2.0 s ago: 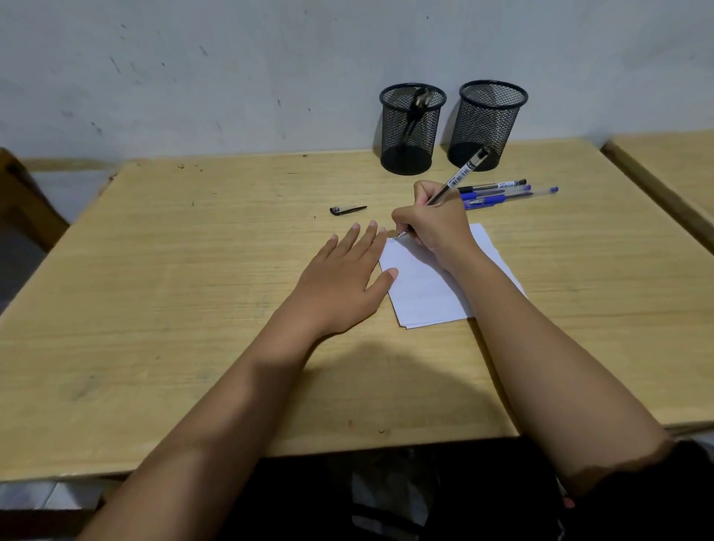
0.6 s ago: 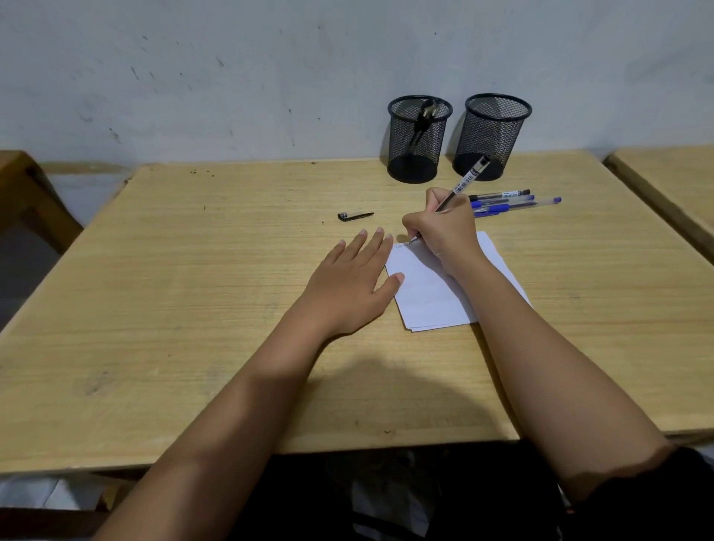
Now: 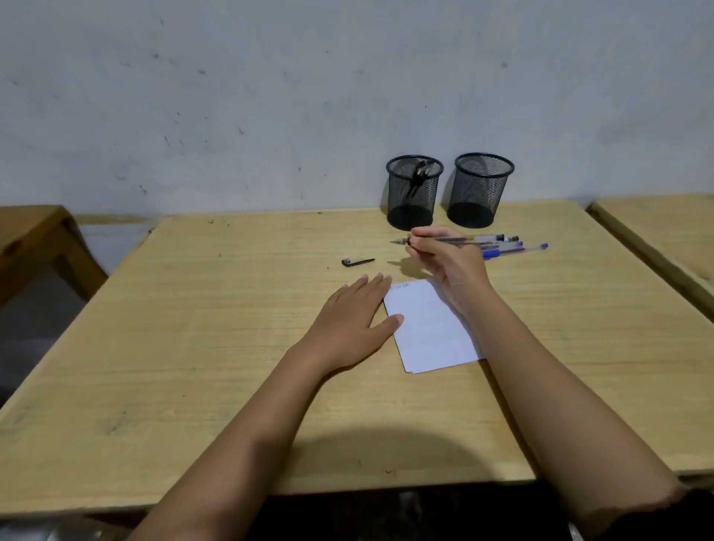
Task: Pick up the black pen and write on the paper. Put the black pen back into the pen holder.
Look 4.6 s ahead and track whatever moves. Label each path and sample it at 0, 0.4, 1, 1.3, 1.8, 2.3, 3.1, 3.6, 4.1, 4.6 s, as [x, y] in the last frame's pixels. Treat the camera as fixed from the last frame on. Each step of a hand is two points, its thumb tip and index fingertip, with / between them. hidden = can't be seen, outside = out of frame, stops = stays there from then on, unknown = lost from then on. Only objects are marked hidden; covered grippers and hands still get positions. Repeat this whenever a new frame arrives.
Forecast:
black pen with white label: [446, 240] [457, 206] [448, 208] [452, 203] [445, 212] [452, 207] [430, 173] [481, 121] [428, 166] [426, 180]
black pen cap: [357, 262] [361, 263] [382, 236] [389, 223] [389, 217] [396, 209] [409, 134] [523, 85] [437, 144] [446, 156]
left hand: [399, 312]/[390, 271] [368, 262]/[353, 250] [385, 241]/[381, 228] [390, 235]/[385, 222] [386, 217]/[387, 212] [391, 206]/[391, 203] [411, 127]/[407, 116] [420, 179]/[389, 157] [421, 184]/[404, 162] [399, 220]/[380, 200]
right hand: [410, 241]/[412, 231] [415, 214]/[416, 207] [409, 218]/[412, 213] [411, 212]/[413, 206] [404, 217]/[407, 208] [409, 210]/[412, 201] [430, 199]/[432, 184] [467, 128]/[470, 127] [424, 166]/[426, 168] [465, 204]/[459, 199]

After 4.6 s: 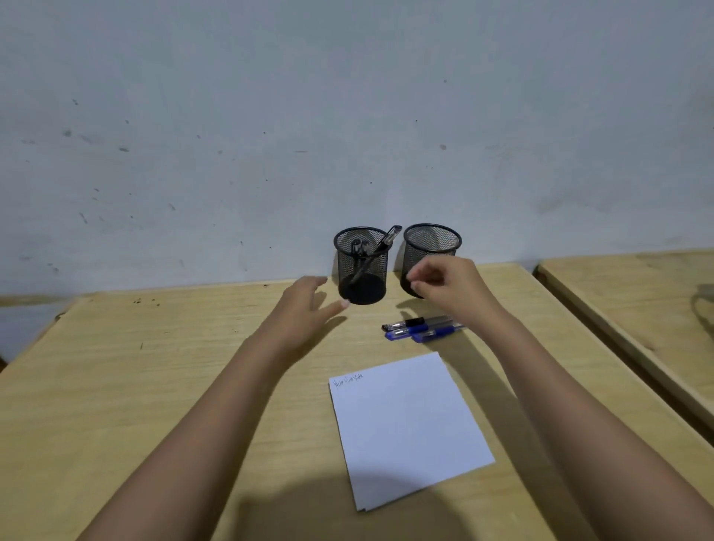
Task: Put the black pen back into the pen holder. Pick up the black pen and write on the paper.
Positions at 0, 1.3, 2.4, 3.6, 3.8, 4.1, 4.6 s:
black pen with clear barrel: [417, 322] [378, 315] [444, 308] [412, 333] [403, 331] [406, 332] [400, 332]
clear and black pen cap: [393, 327] [334, 310] [289, 344] [285, 358] stops
left hand: [347, 299]/[327, 274] [338, 315]/[345, 306] [288, 346]/[292, 346] [355, 412]/[357, 368] [350, 417]/[359, 373] stops
right hand: [414, 281]/[407, 277] [391, 327]/[388, 314] [425, 304]/[435, 311] [364, 348]/[373, 340] [353, 345]/[367, 337] [360, 356]/[371, 350] [359, 355]/[379, 354]

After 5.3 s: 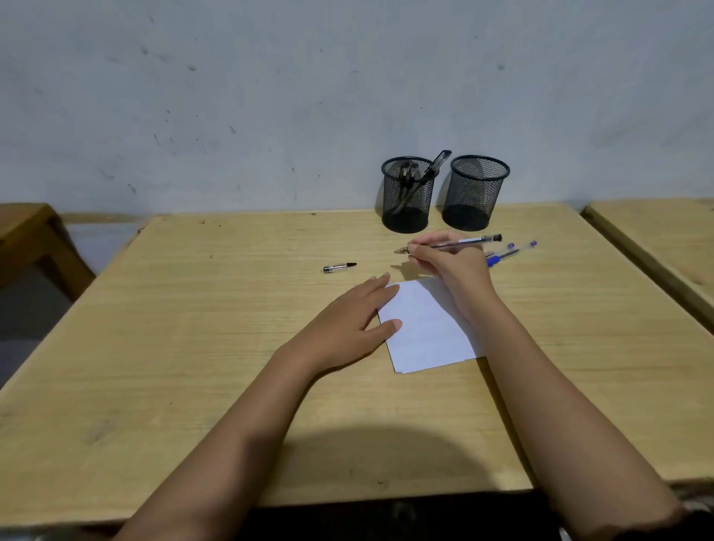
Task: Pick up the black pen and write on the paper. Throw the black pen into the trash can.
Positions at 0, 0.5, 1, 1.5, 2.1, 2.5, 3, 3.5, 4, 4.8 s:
black pen with clear barrel: [450, 244] [469, 232] [471, 232] [490, 216] [540, 170] outside outside outside hidden hidden
clear and black pen cap: [338, 267] [340, 267] [377, 236] [424, 225] [472, 179] [700, 276] hidden hidden hidden hidden
left hand: [398, 319]/[399, 280] [340, 269]/[335, 267] [380, 250]/[380, 233] [418, 236]/[421, 220] [476, 187]/[481, 178] [643, 232]/[646, 248] outside outside outside [707, 311]/[679, 268]
right hand: [409, 249]/[411, 241] [439, 241]/[432, 231] [436, 238]/[431, 229] [459, 220]/[454, 216] [509, 173]/[505, 172] outside outside outside outside outside

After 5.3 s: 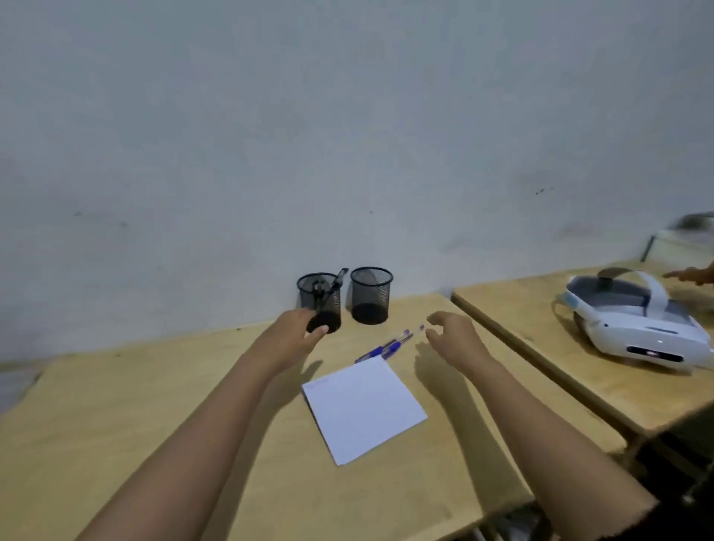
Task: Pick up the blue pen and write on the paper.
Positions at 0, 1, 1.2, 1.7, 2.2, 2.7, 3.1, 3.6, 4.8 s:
blue pen with clear barrel: [400, 344] [385, 344] [363, 331] [336, 339] [332, 330] [329, 317] [331, 320] [378, 323] [363, 337]
blue pen cap: hidden [360, 344] [349, 328] [319, 341] [296, 336] [289, 336] [291, 337] [280, 378] [279, 376]
left hand: [325, 326]/[318, 322] [278, 367]/[265, 375] [299, 344]/[299, 347] [319, 339]/[320, 339] [290, 336]/[290, 334] [286, 336]/[291, 332] [287, 339]/[292, 334] [270, 374]/[273, 375] [328, 410]/[323, 377]
right hand: [429, 331]/[427, 321] [369, 342]/[366, 342] [355, 331]/[352, 330] [324, 341]/[321, 338] [335, 337]/[334, 330] [328, 317]/[330, 314] [318, 322]/[318, 321] [354, 323]/[367, 322] [324, 352]/[335, 347]

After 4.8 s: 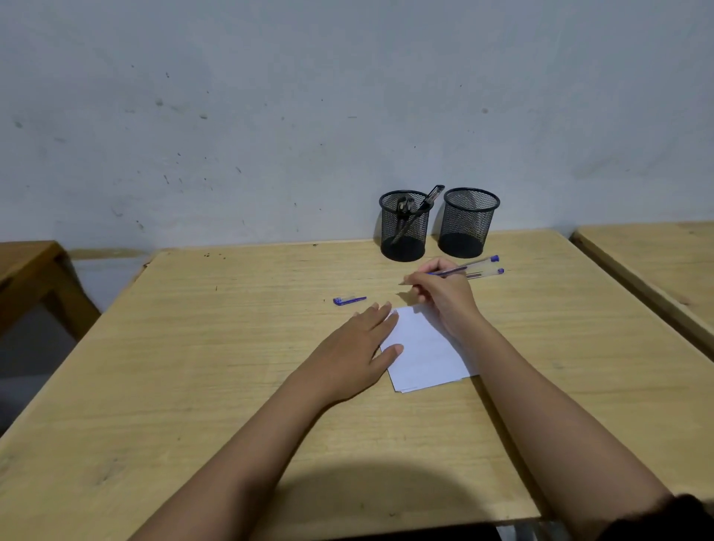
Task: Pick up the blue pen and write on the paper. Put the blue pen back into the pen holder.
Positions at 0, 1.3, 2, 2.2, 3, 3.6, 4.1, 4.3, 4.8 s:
blue pen with clear barrel: [451, 270] [437, 268] [437, 269] [436, 269] [453, 253] [458, 255] [449, 253] [456, 248] [477, 243]
blue pen cap: [349, 300] [349, 300] [349, 300] [349, 300] [349, 300] [369, 283] [392, 269] [398, 259] [418, 252]
left hand: [401, 344]/[398, 308] [411, 359]/[397, 307] [411, 358]/[397, 308] [410, 359]/[396, 307] [377, 305]/[364, 274] [360, 289]/[363, 286] [384, 270]/[387, 265] [388, 264]/[392, 260] [407, 256]/[414, 249]
right hand: [403, 280]/[417, 277] [399, 297]/[413, 293] [400, 295]/[420, 290] [400, 294]/[419, 288] [412, 260]/[414, 251] [417, 267]/[418, 259] [406, 262]/[406, 256] [410, 257]/[412, 248] [439, 251]/[437, 243]

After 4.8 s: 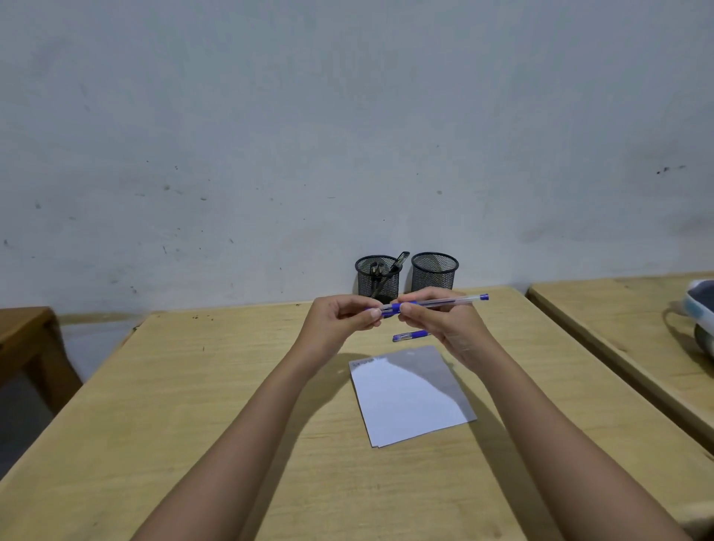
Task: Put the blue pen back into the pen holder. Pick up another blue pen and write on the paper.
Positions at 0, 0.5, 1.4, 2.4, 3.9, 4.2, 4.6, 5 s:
blue pen with clear barrel: [432, 302] [426, 309] [481, 239] [440, 273] stops
blue pen cap: [380, 311] [402, 277] [507, 222] [451, 264] stops
blue pen with clear barrel: [424, 334] [424, 334] [424, 334] [424, 334] [398, 306] [398, 296] [490, 279] [447, 302]
blue pen cap: [402, 337] [402, 337] hidden hidden [358, 309] [353, 307] [274, 306] [331, 343]
left hand: [376, 314]/[383, 308] [395, 274]/[397, 264] [453, 273]/[414, 251] [442, 296]/[417, 267] [366, 316]/[368, 304] [361, 313]/[362, 301] [280, 318]/[282, 308] [336, 349]/[337, 346]
right hand: [402, 309]/[400, 303] [430, 335]/[427, 318] [467, 245]/[471, 242] [461, 284]/[464, 271] [409, 308]/[411, 298] [389, 296]/[385, 296] [471, 271]/[473, 272] [431, 296]/[434, 299]

